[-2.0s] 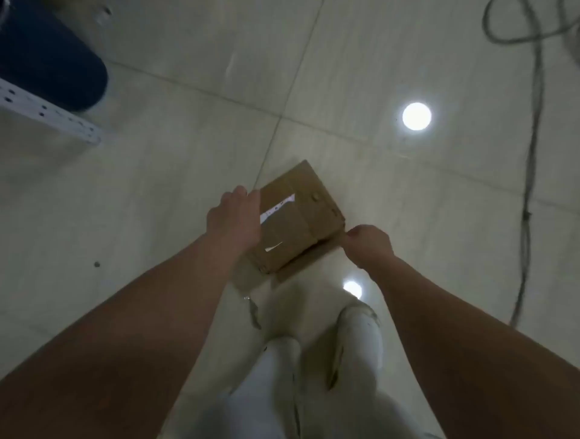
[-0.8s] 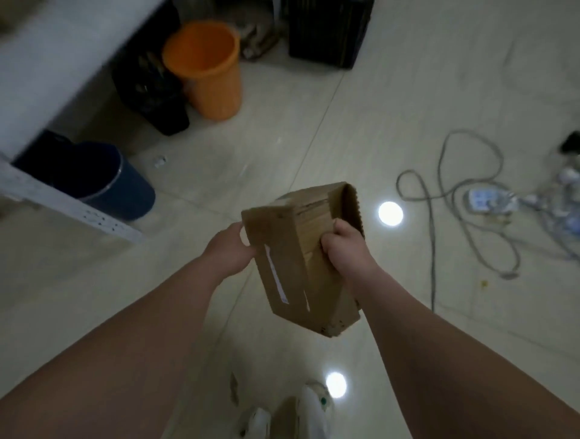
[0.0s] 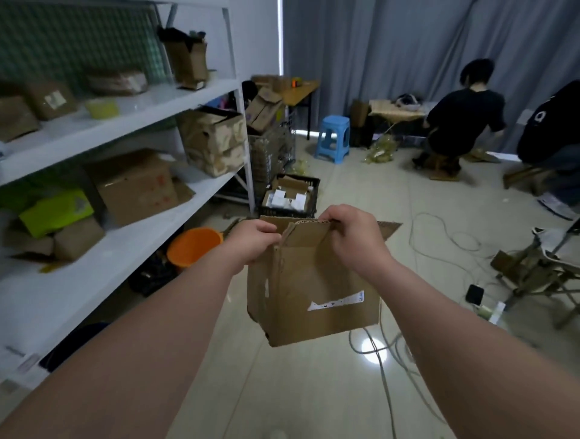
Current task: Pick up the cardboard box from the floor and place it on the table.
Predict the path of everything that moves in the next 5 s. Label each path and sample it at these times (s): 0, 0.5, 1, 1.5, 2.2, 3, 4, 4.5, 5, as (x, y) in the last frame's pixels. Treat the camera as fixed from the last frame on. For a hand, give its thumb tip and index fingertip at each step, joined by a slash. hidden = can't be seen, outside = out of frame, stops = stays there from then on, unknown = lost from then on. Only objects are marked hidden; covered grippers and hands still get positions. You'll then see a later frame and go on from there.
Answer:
brown cardboard box with torn white label: (314, 281) (316, 190) (345, 155) (355, 106) (361, 83) (361, 65) (334, 58) (320, 57) (305, 64)
left hand: (282, 233)/(280, 227) (289, 163)/(282, 168) (316, 140)/(317, 143) (325, 114)/(327, 115) (335, 95)/(339, 95) (341, 66)/(343, 70) (316, 61)/(319, 66) (302, 61)/(304, 67) (290, 70)/(293, 77)
right hand: (340, 228)/(316, 225) (348, 155)/(335, 150) (370, 123)/(366, 111) (382, 101)/(380, 105) (379, 82)/(384, 91) (374, 66)/(372, 73) (343, 57)/(339, 59) (322, 58)/(319, 60) (304, 65)/(301, 70)

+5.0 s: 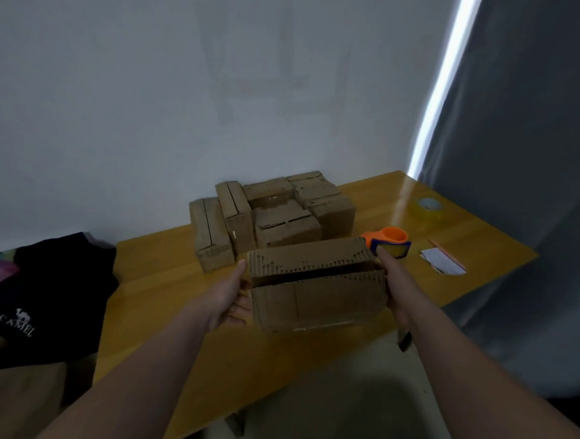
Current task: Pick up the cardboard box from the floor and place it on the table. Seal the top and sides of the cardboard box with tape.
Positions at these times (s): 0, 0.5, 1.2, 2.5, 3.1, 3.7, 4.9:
brown cardboard box with torn white label: (317, 285) (319, 245) (327, 223) (405, 289) stops
orange and blue tape dispenser: (388, 243) (388, 243) (388, 243) (398, 253) (382, 202) (359, 226) (353, 234)
left hand: (244, 261)/(258, 292) (273, 239)/(265, 253) (326, 258)/(316, 215) (366, 283)/(347, 244) (367, 282)/(342, 246) (366, 277)/(341, 246) (291, 263)/(295, 268)
right hand: (375, 244)/(355, 257) (355, 216)/(354, 230) (324, 198)/(325, 202) (401, 253)/(392, 248) (384, 211)/(389, 187) (377, 233)/(357, 210) (364, 229)/(341, 224)

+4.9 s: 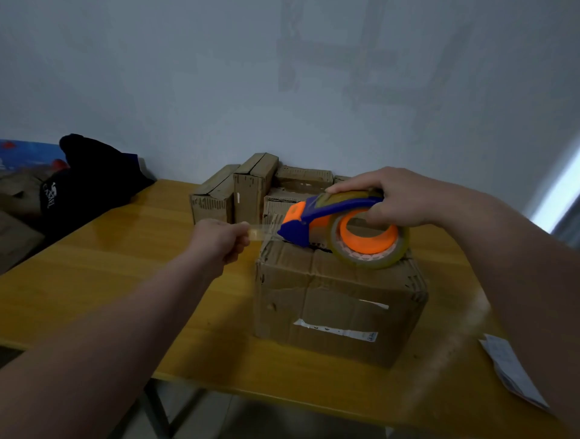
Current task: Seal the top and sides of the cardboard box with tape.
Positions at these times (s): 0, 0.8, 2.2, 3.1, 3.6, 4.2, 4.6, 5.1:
brown cardboard box with torn white label: (337, 297) (337, 297) (353, 285) (361, 284) (368, 288) (358, 292) (320, 286) (310, 284)
orange and blue tape dispenser: (349, 227) (348, 228) (373, 232) (453, 245) (496, 269) (498, 267) (451, 271) (440, 268)
left hand: (248, 226)/(249, 235) (281, 239)/(288, 230) (314, 274)/(339, 225) (363, 284)/(387, 234) (373, 285)/(366, 224) (362, 279)/(316, 222) (336, 272)/(298, 225) (324, 270)/(302, 220)
right hand: (357, 214)/(320, 189) (353, 214)/(325, 189) (375, 225)/(353, 196) (478, 244)/(443, 204) (508, 255)/(455, 230) (516, 257)/(458, 234) (471, 268)/(422, 234) (451, 265)/(413, 229)

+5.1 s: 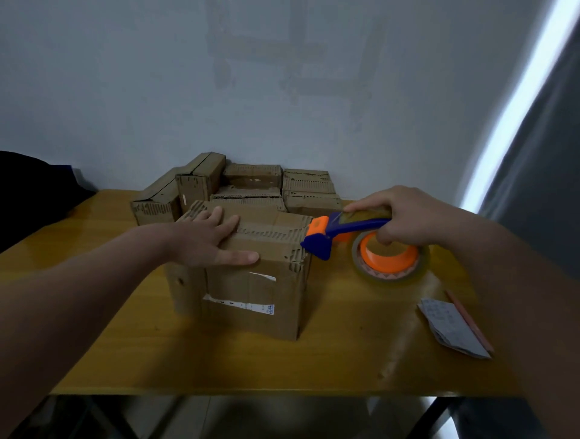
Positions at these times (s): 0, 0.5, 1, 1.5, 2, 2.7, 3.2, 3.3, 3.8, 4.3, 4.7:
brown cardboard box with torn white label: (241, 273) (236, 272) (231, 270) (237, 269) (235, 268) (252, 282) (265, 271) (262, 270) (234, 268) stops
orange and blue tape dispenser: (369, 243) (369, 248) (357, 254) (405, 278) (360, 253) (384, 262) (361, 223) (352, 217) (306, 218) (283, 235) (312, 252)
left hand: (256, 259)/(241, 215) (312, 273)/(286, 220) (304, 260)/(303, 215) (303, 262)/(299, 217) (308, 240)/(300, 225) (284, 270)/(311, 241) (282, 293)/(288, 230) (272, 295)/(285, 231) (212, 199)/(213, 198) (192, 220)/(197, 224) (166, 250)/(158, 260)
right hand: (375, 239)/(338, 210) (373, 244)/(339, 211) (361, 251)/(331, 214) (411, 279)/(382, 235) (359, 239)/(322, 230) (362, 250)/(353, 233) (355, 215)/(354, 173) (351, 210)/(348, 166) (311, 222)/(294, 167) (298, 243)/(264, 184) (323, 247)/(279, 208)

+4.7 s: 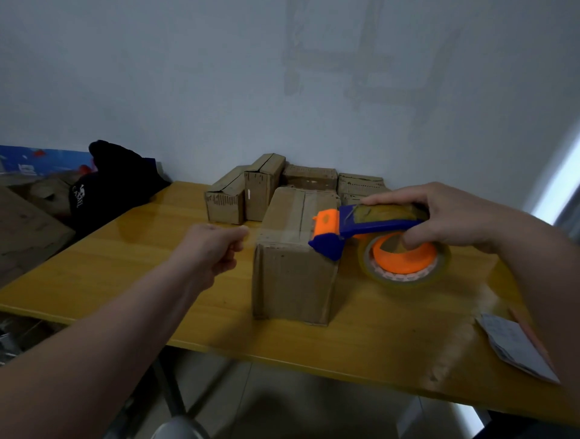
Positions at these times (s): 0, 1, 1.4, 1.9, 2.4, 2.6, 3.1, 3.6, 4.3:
orange and blue tape dispenser: (382, 243) (393, 251) (452, 274) (441, 279) (423, 284) (423, 289) (429, 299) (399, 304) (380, 297)
left hand: (248, 230)/(242, 238) (307, 267)/(316, 221) (303, 270)/(314, 223) (303, 267)/(314, 221) (299, 263)/(316, 221) (301, 260)/(316, 220) (312, 257)/(321, 222) (330, 249)/(340, 232) (285, 248)/(253, 194)
right hand: (392, 241)/(357, 200) (388, 256)/(360, 210) (448, 279)/(415, 228) (425, 272)/(385, 239) (425, 271)/(381, 255) (426, 277)/(384, 263) (418, 291)/(393, 262) (374, 300)/(368, 266) (335, 252)/(325, 223)

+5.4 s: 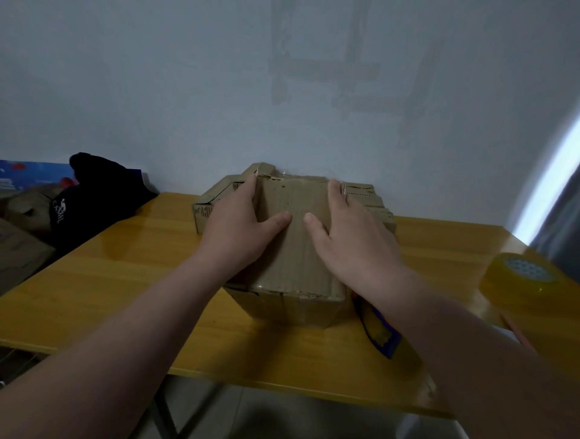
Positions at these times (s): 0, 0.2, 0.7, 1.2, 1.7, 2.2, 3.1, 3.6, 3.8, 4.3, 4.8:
brown cardboard box with torn white label: (290, 251) (292, 249) (295, 251) (292, 287) (301, 287) (299, 285) (304, 285) (307, 286) (310, 285) (305, 284) (311, 300)
orange and blue tape dispenser: (379, 326) (379, 326) (379, 326) (379, 326) (379, 326) (379, 326) (379, 326) (379, 326) (379, 326) (396, 310) (417, 268)
left hand: (290, 210)/(258, 171) (292, 212)/(259, 164) (286, 217)/(267, 170) (260, 265)/(251, 220) (249, 299)/(255, 245) (236, 300)/(258, 248) (233, 290)/(261, 245) (237, 263)/(266, 245) (288, 235)/(268, 243) (346, 267)/(309, 223) (272, 295)/(341, 254)
right hand: (306, 210)/(331, 171) (321, 187)/(327, 178) (301, 173)/(302, 180) (281, 245)/(282, 244) (252, 333)/(239, 246) (253, 352)/(234, 270) (255, 316)/(256, 245) (314, 302)/(318, 265) (355, 289)/(364, 282) (383, 314)/(394, 307) (408, 238)/(403, 226)

